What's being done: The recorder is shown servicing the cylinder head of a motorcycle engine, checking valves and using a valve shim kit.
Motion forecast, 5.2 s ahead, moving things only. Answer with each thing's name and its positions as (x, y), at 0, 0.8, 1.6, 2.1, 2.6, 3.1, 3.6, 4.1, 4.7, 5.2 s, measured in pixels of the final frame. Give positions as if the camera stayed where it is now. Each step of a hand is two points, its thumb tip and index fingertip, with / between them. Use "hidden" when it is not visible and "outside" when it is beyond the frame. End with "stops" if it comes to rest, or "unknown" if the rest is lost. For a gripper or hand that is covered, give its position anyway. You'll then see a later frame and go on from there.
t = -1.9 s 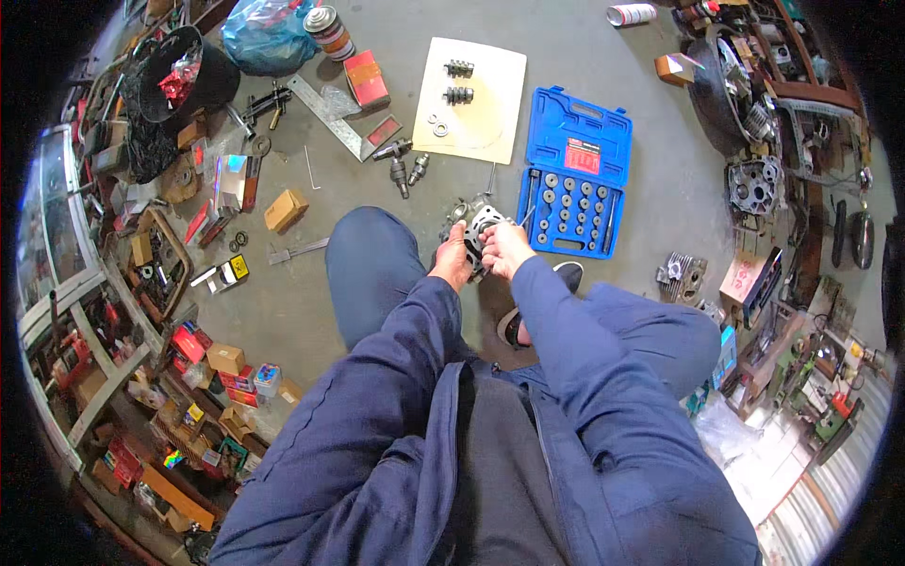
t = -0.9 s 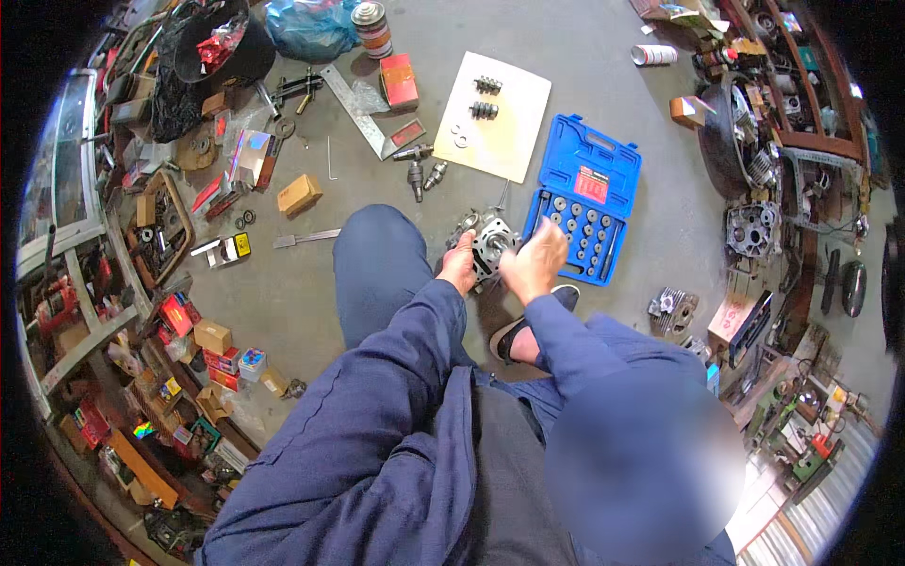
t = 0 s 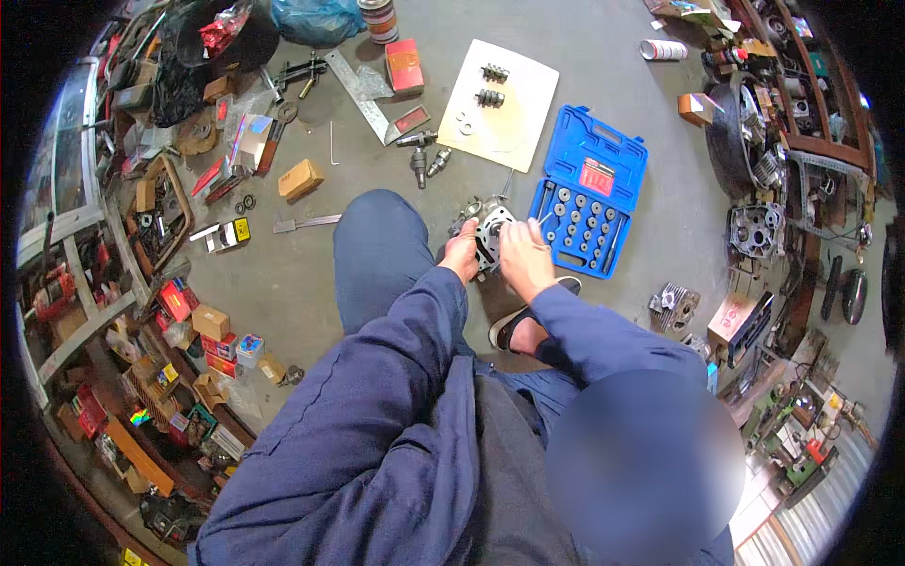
silver cylinder head: (486, 233) (484, 232) (481, 229) (552, 264) (592, 334) (569, 323) (529, 281) (465, 242) (468, 255) (468, 255)
T-handle cutter holder: (523, 238) (582, 281) (724, 298) (697, 268) (663, 288) (642, 297) (650, 260) (641, 285) (561, 280) (505, 278)
round valve seat cutter head: hidden (579, 266) (728, 284) (698, 254) (666, 274) (646, 278) (650, 247) (637, 272) (562, 271) (511, 271)
left hand: (472, 220)/(480, 227) (463, 211)/(475, 221) (463, 221)/(468, 225) (528, 263)/(542, 250) (584, 340)/(597, 306) (553, 320)/(572, 291) (511, 279)/(527, 261) (451, 242)/(450, 237) (525, 280)/(500, 268) (514, 282)/(505, 263)
right hand: (506, 244)/(513, 227) (591, 273)/(575, 275) (723, 304)/(719, 287) (700, 271)/(692, 259) (664, 307)/(653, 282) (627, 317)/(629, 287) (652, 276)/(644, 258) (644, 304)/(637, 281) (530, 278)/(518, 290) (517, 226)/(524, 220)

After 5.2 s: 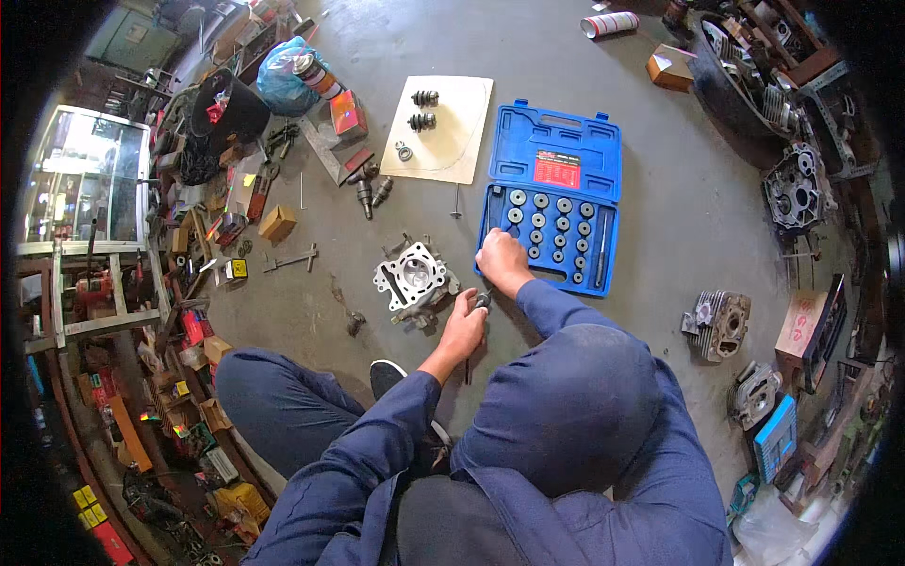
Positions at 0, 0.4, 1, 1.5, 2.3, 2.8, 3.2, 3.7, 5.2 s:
T-handle cutter holder: (475, 308) (474, 294) (487, 281) (483, 292) (443, 328) (442, 345) (451, 340) (487, 355) (460, 361)
dark pilot rod with thin tip: (491, 221) (531, 235) (551, 285) (527, 290) (508, 240) (500, 220) (497, 230) (630, 267) (633, 281)
round valve seat cutter head: (482, 300) (480, 282) (499, 268) (491, 282) hidden hidden hidden hidden hidden
left hand: (483, 311)/(478, 293) (484, 303)/(474, 273) (491, 308)/(490, 268) (489, 311)/(481, 272) (443, 352)/(455, 313) (431, 334)/(451, 329) (438, 324)/(451, 332) (471, 337)/(479, 350) (471, 349)/(473, 356)
right hand: (486, 249)/(496, 242) (516, 243)/(519, 236) (510, 279)/(511, 265) (508, 295)/(509, 286) (506, 264)/(504, 251) (507, 228)/(508, 228) (509, 233)/(510, 228) (628, 283)/(642, 266) (577, 265)/(584, 255)

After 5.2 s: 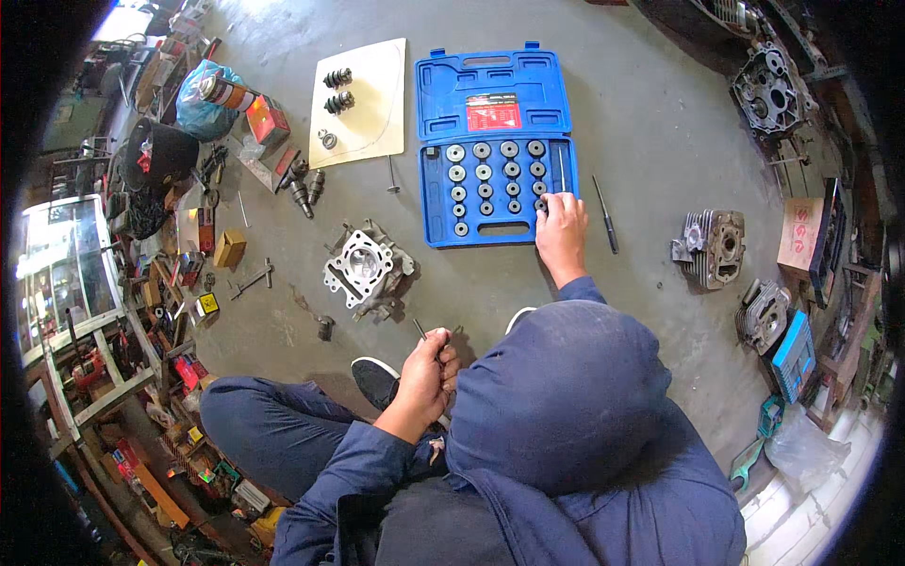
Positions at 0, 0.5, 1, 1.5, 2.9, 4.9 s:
T-handle cutter holder: (433, 345) (433, 345) (432, 343) (429, 343) (431, 343) (432, 308)
round valve seat cutter head: (512, 188) (512, 188) (512, 188) (512, 188) (513, 188) (475, 254)
left hand: (441, 330)/(445, 337) (443, 331)/(446, 337) (442, 331)/(447, 336) (440, 330)/(443, 336) (442, 330)/(445, 337) (395, 302)/(419, 333)
right hand: (541, 212)/(546, 199) (506, 222)/(503, 214) (503, 228)/(495, 215) (521, 215)/(519, 200) (521, 190)/(517, 182) (490, 243)/(470, 243)

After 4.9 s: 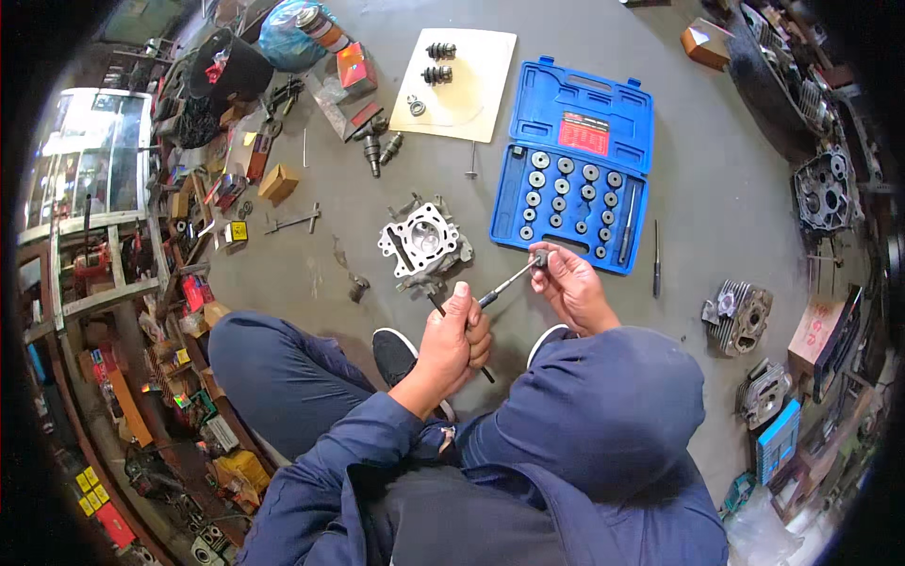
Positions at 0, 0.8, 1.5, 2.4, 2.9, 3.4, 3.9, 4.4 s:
silver cylinder head: (424, 241) (424, 241) (424, 241) (424, 241) (454, 243) (469, 240) (472, 234) (475, 234)
T-handle cutter holder: (489, 299) (493, 295) (503, 303) (559, 151) (450, 257) (465, 249) (472, 232) (478, 220)
round valve seat cutter head: (540, 259) (547, 251) (526, 274) (508, 119) (469, 191) (445, 239) hidden hidden
left hand: (454, 282)/(469, 319) (478, 299)/(475, 333) (506, 322)/(485, 347) (496, 244)/(474, 209) (419, 219)/(406, 244) (420, 220)/(448, 230) (430, 215)/(452, 232) (439, 218)/(450, 233)
right hand: (554, 253)/(535, 248) (568, 240)/(532, 247) (544, 253)/(513, 267) (571, 140)/(544, 161) (457, 267)/(474, 264) (457, 249)/(473, 248) (468, 236)/(478, 242) (471, 235)/(478, 228)

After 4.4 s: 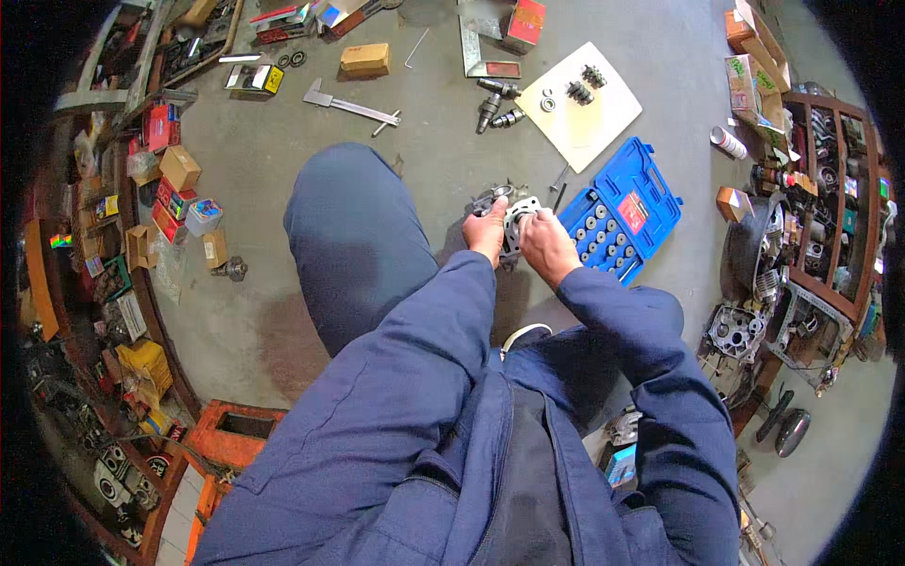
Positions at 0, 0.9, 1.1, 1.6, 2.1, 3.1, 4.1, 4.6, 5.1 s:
T-handle cutter holder: (542, 226) (526, 232) (523, 242) (527, 239) (517, 240) (532, 238) (533, 235) (526, 232) (523, 234)
left hand: (503, 199)/(494, 211) (495, 202)/(486, 210) (499, 202)/(491, 209) (496, 197)/(493, 209) (492, 198)/(496, 203) (494, 196)/(497, 204) (496, 197)/(496, 204) (494, 197)/(494, 205) (485, 194)/(486, 203)
right hand: (531, 235)/(536, 231) (518, 227)/(525, 235) (521, 220)/(518, 226) (528, 246)/(528, 224) (520, 237)/(525, 237) (537, 257)/(518, 230) (531, 216)/(522, 217) (523, 237)/(531, 232) (515, 216)/(514, 213)

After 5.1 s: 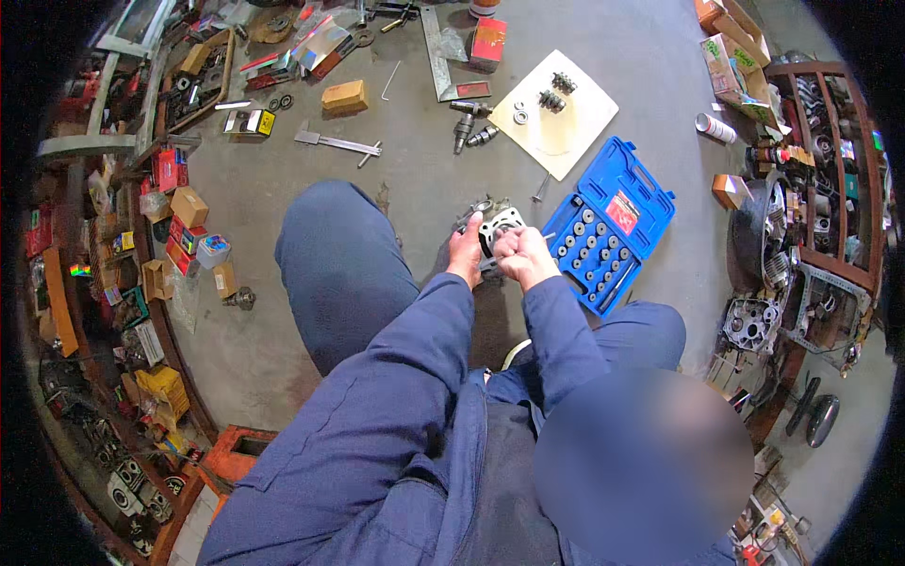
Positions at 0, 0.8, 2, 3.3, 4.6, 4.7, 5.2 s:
silver cylinder head: (495, 232) (545, 240) (582, 297) (597, 275) (343, 212) (343, 201) (440, 210)
T-handle cutter holder: (515, 249) (624, 226) (727, 347) (674, 250) (502, 269) (500, 279) (500, 279)
round valve seat cutter head: hidden (618, 208) (725, 307) (665, 230) (493, 259) stops
steel engine valve: (540, 188) (540, 188) (540, 188) (540, 188) (540, 188) (540, 188) (548, 167)
left hand: (475, 214)/(479, 223) (518, 204)/(531, 213) (550, 231)/(585, 246) (559, 292)/(570, 275) (299, 260)/(365, 153) (278, 238)/(347, 142) (349, 206)/(408, 137)
right hand: (505, 232)/(503, 230) (597, 224)/(593, 212) (651, 301)/(665, 270) (621, 276)/(619, 222) (501, 282)/(501, 265) (504, 274)/(499, 245) (553, 185)/(558, 177)

